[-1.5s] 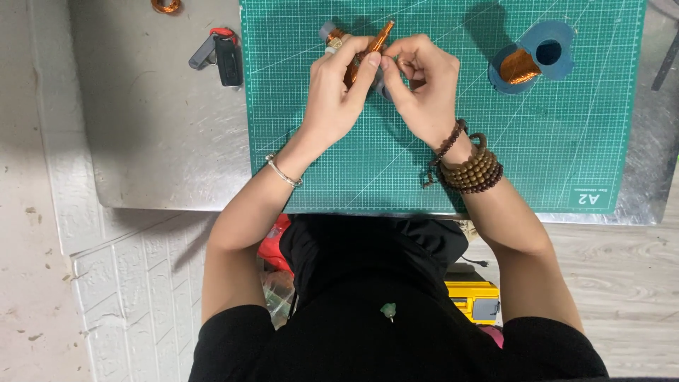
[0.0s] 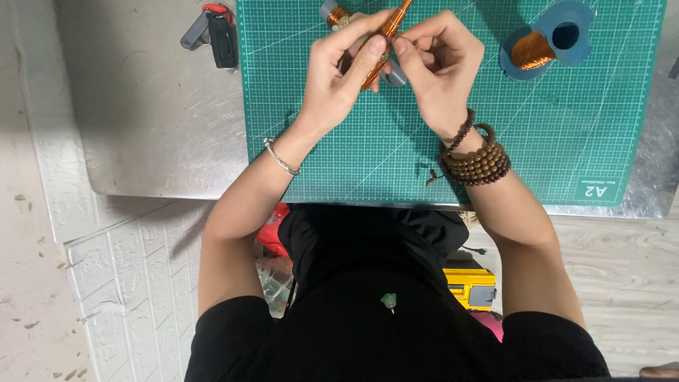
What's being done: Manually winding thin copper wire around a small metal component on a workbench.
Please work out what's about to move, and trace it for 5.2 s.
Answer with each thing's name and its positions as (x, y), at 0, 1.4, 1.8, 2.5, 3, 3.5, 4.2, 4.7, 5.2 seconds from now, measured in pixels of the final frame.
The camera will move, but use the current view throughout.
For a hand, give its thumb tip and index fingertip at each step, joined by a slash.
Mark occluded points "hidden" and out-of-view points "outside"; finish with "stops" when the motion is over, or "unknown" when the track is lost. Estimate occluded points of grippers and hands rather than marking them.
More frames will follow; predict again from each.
copper-wire-wrapped tapered metal component: (383, 49) (379, 46) (378, 47) (377, 51) (378, 53) (372, 51) (372, 43) (375, 35) (371, 46)
left hand: (382, 45)/(395, 11) (382, 39)/(396, 16) (382, 41)/(396, 16) (380, 41)/(399, 20) (382, 43)/(400, 20) (392, 54)/(401, 12) (387, 39)/(395, 3) (388, 39)/(385, 7) (389, 49)/(384, 20)
right hand: (399, 41)/(403, 46) (390, 37)/(394, 46) (389, 39)/(393, 44) (388, 40)/(391, 51) (389, 40)/(392, 49) (390, 42)/(376, 33) (391, 28)/(377, 31) (397, 24)/(384, 19) (394, 34)/(392, 40)

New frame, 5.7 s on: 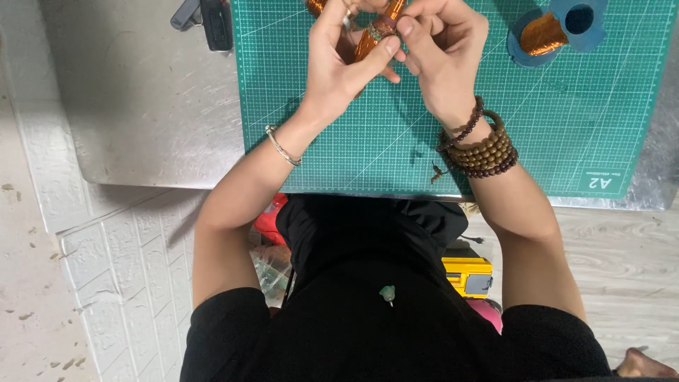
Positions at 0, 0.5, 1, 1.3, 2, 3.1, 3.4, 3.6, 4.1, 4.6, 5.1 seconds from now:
copper-wire-wrapped tapered metal component: (377, 32) (368, 46) (384, 16) (377, 21) (384, 16) (383, 29) (384, 34) (385, 34) (382, 42) (383, 48) (373, 51)
left hand: (397, 41)/(385, 8) (387, 31)/(393, 16) (387, 11)/outside (399, 26)/outside (395, 27)/outside (401, 41)/(390, 2) (405, 49)/(388, 14) (406, 50)/(392, 14) (403, 52)/(393, 12) (382, 36)/(402, 14) (375, 34)/(403, 14)
right hand: (404, 18)/(401, 27) (399, 19)/(408, 47) (407, 5)/outside (401, 7)/(391, 5) (408, 8)/(409, 16) (407, 15)/(408, 27) (408, 19)/(411, 30) (412, 21)/(414, 29) (409, 30)/(413, 37) (401, 24)/(409, 37) (391, 30)/(401, 40)

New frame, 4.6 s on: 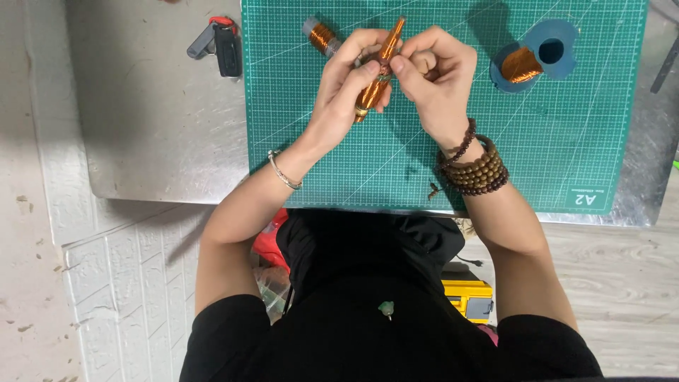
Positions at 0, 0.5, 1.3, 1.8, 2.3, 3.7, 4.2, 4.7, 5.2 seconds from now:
left hand: (377, 64)/(394, 46) (370, 62)/(395, 46) (374, 62)/(399, 51) (372, 62)/(399, 38) (384, 75)/(393, 49) (380, 61)/(396, 42) (378, 63)/(397, 40) (377, 70)/(405, 41) (374, 68)/(411, 43)
right hand: (393, 55)/(400, 65) (385, 59)/(394, 68) (390, 62)/(391, 61) (391, 63)/(395, 68) (391, 65)/(387, 59) stops

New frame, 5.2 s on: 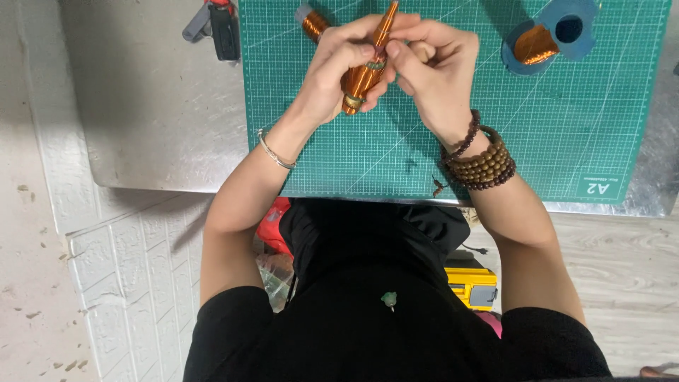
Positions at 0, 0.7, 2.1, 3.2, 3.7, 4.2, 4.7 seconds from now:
copper-wire-wrapped tapered metal component: (371, 64) (375, 54) (373, 42) (373, 53) (372, 47) (381, 43) (377, 52)
left hand: (375, 47)/(416, 19) (399, 61)/(383, 35) (391, 44)/(385, 22) (379, 44)/(369, 46) (399, 54)/(387, 27) (389, 47)/(400, 21) (380, 47)/(390, 36)
right hand: (390, 43)/(384, 35) (399, 35)/(387, 36) (403, 30)/(394, 32) (394, 42)/(385, 38) (401, 36)/(393, 36) (406, 36)/(404, 40) (397, 43)/(398, 50)

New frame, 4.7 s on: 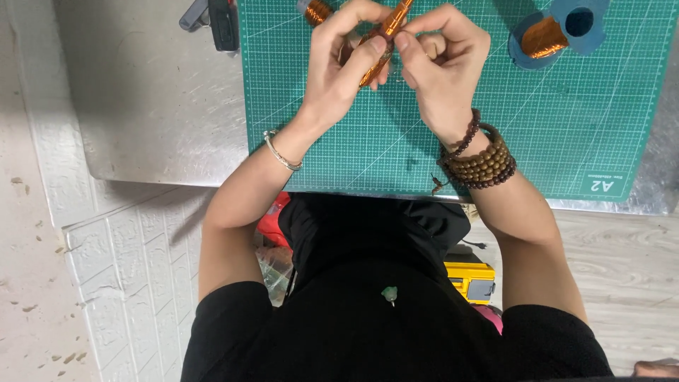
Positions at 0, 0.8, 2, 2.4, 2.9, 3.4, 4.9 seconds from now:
copper-wire-wrapped tapered metal component: (382, 45) (373, 43) (382, 54) (377, 48) (374, 51) (372, 62) (373, 38)
left hand: (385, 39)/(396, 28) (382, 43)/(383, 36) (390, 39)/(403, 18) (394, 54)/(409, 16) (396, 53)/(412, 26) (381, 49)/(410, 24) (392, 28)/outside
right hand: (403, 35)/(404, 43) (397, 44)/(396, 50) (405, 38)/(403, 40) (403, 38)/(401, 42) (400, 38)/(392, 34) (391, 51)/(383, 36) (394, 18)/(390, 26)

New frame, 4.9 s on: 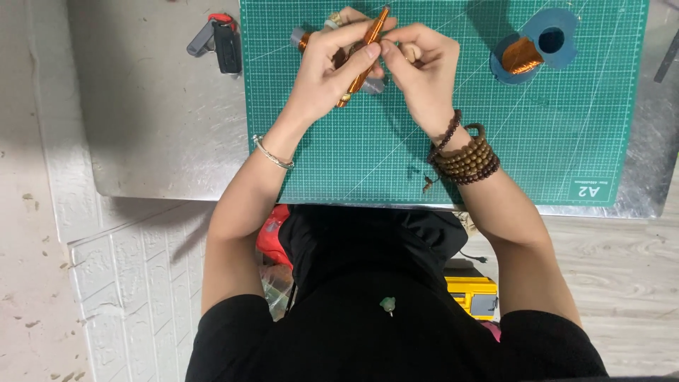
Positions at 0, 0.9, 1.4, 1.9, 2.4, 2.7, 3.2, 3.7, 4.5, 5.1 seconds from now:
copper-wire-wrapped tapered metal component: (363, 57) (358, 47) (350, 63) (355, 68) (354, 67) (346, 61) (352, 57) (360, 64) stops
left hand: (380, 47)/(394, 20) (371, 46)/(368, 66) (371, 57)/(372, 51) (375, 66)/(376, 64) (374, 62)/(371, 73) (370, 52)/(370, 65) (370, 48)/(375, 67) (362, 42)/(381, 22) (366, 56)/(385, 40) (366, 60)/(382, 49)
right hand: (382, 40)/(379, 46) (386, 47)/(381, 52) (387, 64)/(382, 55) (393, 63)/(382, 62) (391, 60)/(381, 60) (380, 56)/(386, 72) (384, 48)/(377, 50) (383, 50)/(376, 55) (383, 56)/(376, 55) (382, 62)/(374, 59)

